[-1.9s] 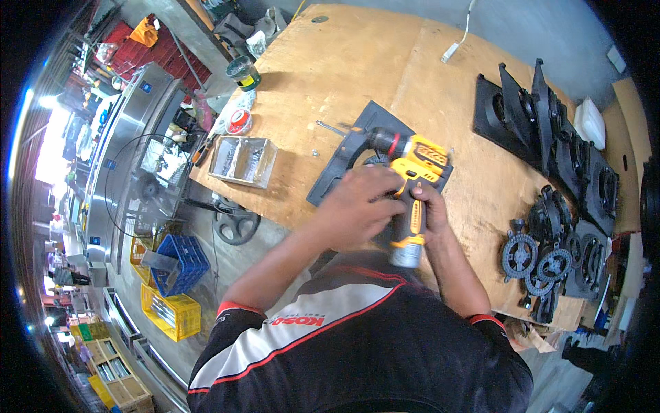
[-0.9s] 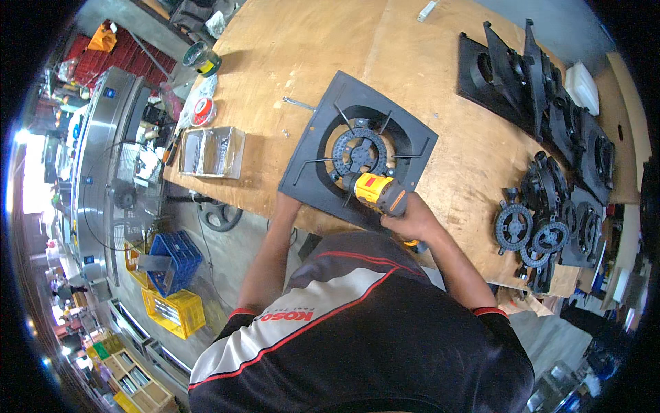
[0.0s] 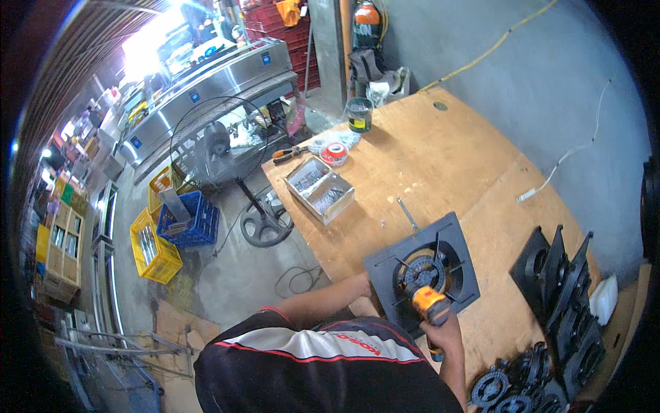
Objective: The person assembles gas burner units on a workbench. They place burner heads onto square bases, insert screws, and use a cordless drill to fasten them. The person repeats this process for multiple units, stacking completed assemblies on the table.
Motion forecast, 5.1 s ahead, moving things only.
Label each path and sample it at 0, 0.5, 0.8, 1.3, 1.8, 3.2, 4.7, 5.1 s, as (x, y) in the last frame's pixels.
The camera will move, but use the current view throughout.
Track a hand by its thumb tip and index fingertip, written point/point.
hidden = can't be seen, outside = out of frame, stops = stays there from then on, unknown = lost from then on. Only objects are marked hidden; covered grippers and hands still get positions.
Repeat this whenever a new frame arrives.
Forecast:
yellow cordless drill: (431, 307) (431, 303) (428, 302) (428, 303) (427, 301) (427, 302) (398, 315) (408, 316)
left hand: (398, 275)/(400, 274) (400, 275)/(402, 274) (400, 274)/(402, 274) (400, 274)/(403, 273) (398, 274)/(401, 273) (392, 273)/(396, 274) (409, 252)/(410, 258) (408, 231)/(407, 231)
right hand: (423, 324)/(430, 308) (420, 319)/(428, 305) (419, 319)/(427, 308) (418, 321)/(425, 308) (419, 320)/(427, 308) (417, 320)/(426, 308) (387, 317)/(398, 315) (398, 322)/(412, 312)

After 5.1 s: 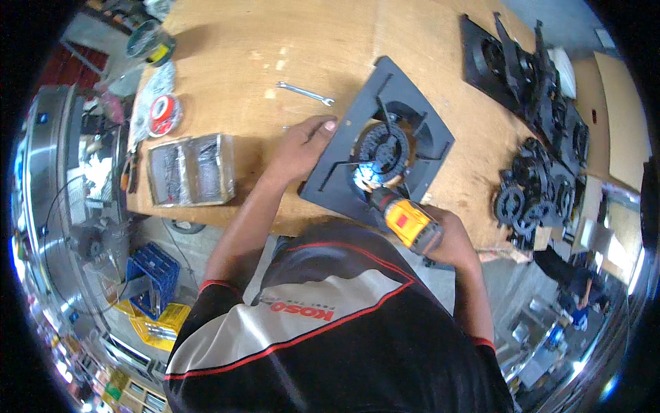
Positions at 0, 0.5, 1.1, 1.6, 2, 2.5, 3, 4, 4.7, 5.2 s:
yellow cordless drill: (410, 224) (423, 225) (453, 159) (452, 156) (460, 151) (457, 135) (457, 144) (452, 142) (451, 140) (447, 150)
left hand: (331, 128)/(328, 122) (290, 133)/(290, 127) (364, 105)/(367, 109) (393, 123)/(400, 132) (389, 120)/(395, 126) (378, 106)/(386, 112) (381, 111)/(391, 119) (390, 111)/(403, 124) (369, 93)/(383, 106) (386, 96)/(383, 109)
right hand: (408, 240)/(410, 214) (409, 244)/(412, 224) (433, 181)/(429, 155) (436, 183)/(436, 154) (454, 174)/(450, 153) (456, 162)/(451, 140) (451, 172)/(453, 138) (450, 169)/(444, 140) (449, 165)/(446, 142) (451, 166)/(442, 134)

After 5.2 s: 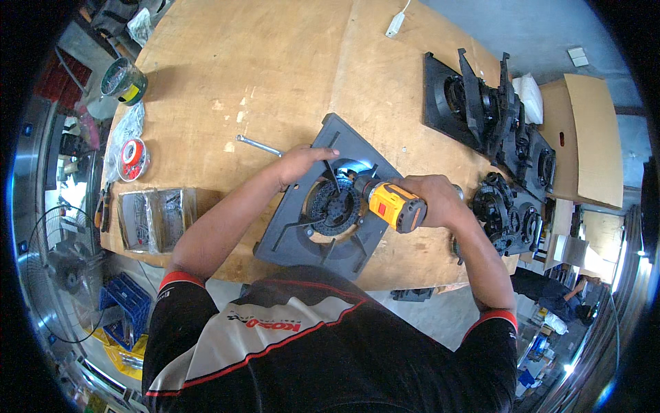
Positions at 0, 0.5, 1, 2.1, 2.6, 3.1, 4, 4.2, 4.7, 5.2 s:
yellow cordless drill: (396, 204) (401, 194) (401, 193) (411, 250) (402, 258) (427, 229) (441, 241) (441, 241) (421, 236) (416, 225)
black square base with burner head: (330, 203) (332, 201) (332, 202) (336, 202) (336, 202) (333, 202) (298, 234) (297, 234) (310, 239) (310, 232)
left hand: (339, 151)/(337, 162) (338, 153)/(337, 165) (332, 157)/(330, 162) (252, 173)/(246, 164) (230, 197)/(228, 192) (323, 262)/(322, 261) (228, 264)/(236, 261) (250, 269)/(257, 266) (236, 262)/(243, 258) (250, 244)/(261, 238)
right hand: (403, 217)/(394, 185) (411, 202)/(391, 176) (411, 195)/(395, 175) (400, 260)/(408, 238) (392, 264)/(400, 243) (417, 233)/(429, 211) (374, 216)/(378, 188) (351, 205)/(347, 178) (414, 225)/(414, 208) (418, 234)/(426, 207)

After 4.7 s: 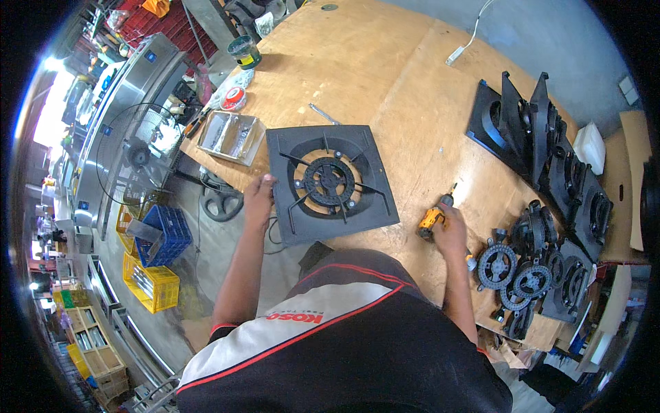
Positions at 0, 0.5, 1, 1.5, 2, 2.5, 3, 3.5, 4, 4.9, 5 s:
yellow cordless drill: (434, 221) (438, 223) (374, 163) (336, 149) (332, 136) (325, 135) (317, 124) (324, 134) (322, 127) (323, 133) (323, 135)
black square base with burner head: (330, 182) (333, 178) (346, 163) (343, 166) (339, 161) (334, 157) (329, 156) (333, 159) (334, 158) (328, 156) (328, 154)
left hand: (268, 177)/(275, 181) (285, 171)/(296, 173) (305, 149)/(313, 150) (315, 164)/(322, 168) (311, 149)/(324, 161) (316, 145)/(332, 160) (313, 141)/(331, 158) (302, 141)/(322, 155) (300, 139)/(322, 153) (300, 124)/(312, 140) (300, 122)/(310, 138)
right hand: (437, 223)/(440, 205) (443, 244)/(458, 217) (375, 195)/(377, 186) (341, 183)/(352, 179) (338, 172)/(345, 171) (346, 172)/(351, 158) (344, 158)/(351, 144) (352, 168)/(352, 151) (350, 162)/(354, 146) (358, 160)/(355, 142) (361, 160)/(356, 143)

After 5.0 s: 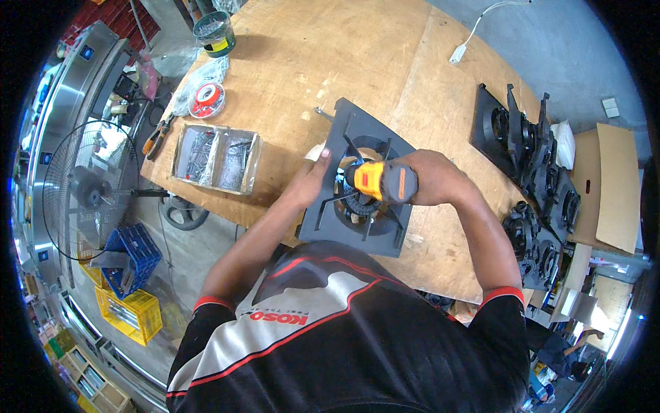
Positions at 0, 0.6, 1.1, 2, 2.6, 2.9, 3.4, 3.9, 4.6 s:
yellow cordless drill: (384, 182) (389, 176) (393, 169) (448, 208) (424, 195) (431, 224) stops
black square base with burner head: (361, 184) (358, 183) (359, 186) (366, 186) (350, 180) (374, 177) (466, 118) (436, 100) (447, 94)
left hand: (327, 147)/(322, 154) (331, 153)/(328, 164) (337, 159)/(335, 167) (313, 174)/(332, 178) (291, 145)/(317, 154) (361, 166)/(344, 166) (488, 90)/(473, 101) (451, 113)/(439, 102) (442, 101)/(442, 89)
right hand: (407, 197)/(398, 175) (408, 173)/(380, 159) (413, 183)/(389, 158) (434, 216)/(451, 200) (424, 204)/(432, 189) (429, 228)/(439, 211) (435, 266)/(447, 250) (429, 267)/(438, 250) (435, 267)/(445, 250)

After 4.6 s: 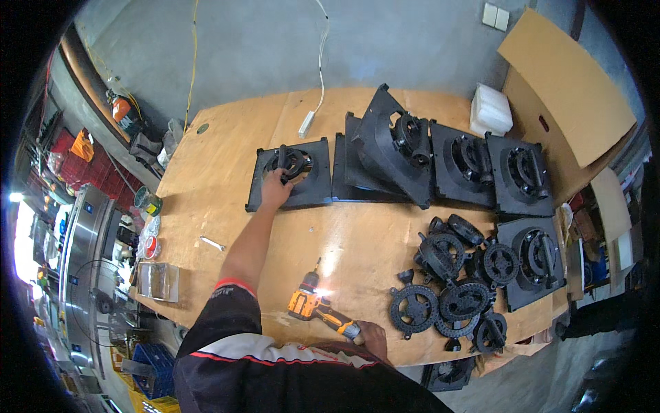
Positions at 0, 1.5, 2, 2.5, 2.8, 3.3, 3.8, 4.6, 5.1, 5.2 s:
handful of metal screws: hidden hidden hidden hidden hidden (152, 275) (194, 275) (200, 277) (159, 268) (143, 271)
left hand: (291, 182)/(285, 172) (163, 294)/(164, 289) (168, 289)/(169, 286) (157, 280)/(157, 274) (149, 284)/(144, 280) (153, 275)/(155, 273) (193, 271)/(198, 272) (199, 280)/(202, 273) (161, 271)/(162, 264) (146, 272)/(146, 267)
right hand: (350, 340)/(358, 320) (363, 312)/(376, 293) (354, 317)/(367, 298) (338, 319)/(353, 300) (334, 317)/(348, 296) (349, 315)/(359, 295) stops

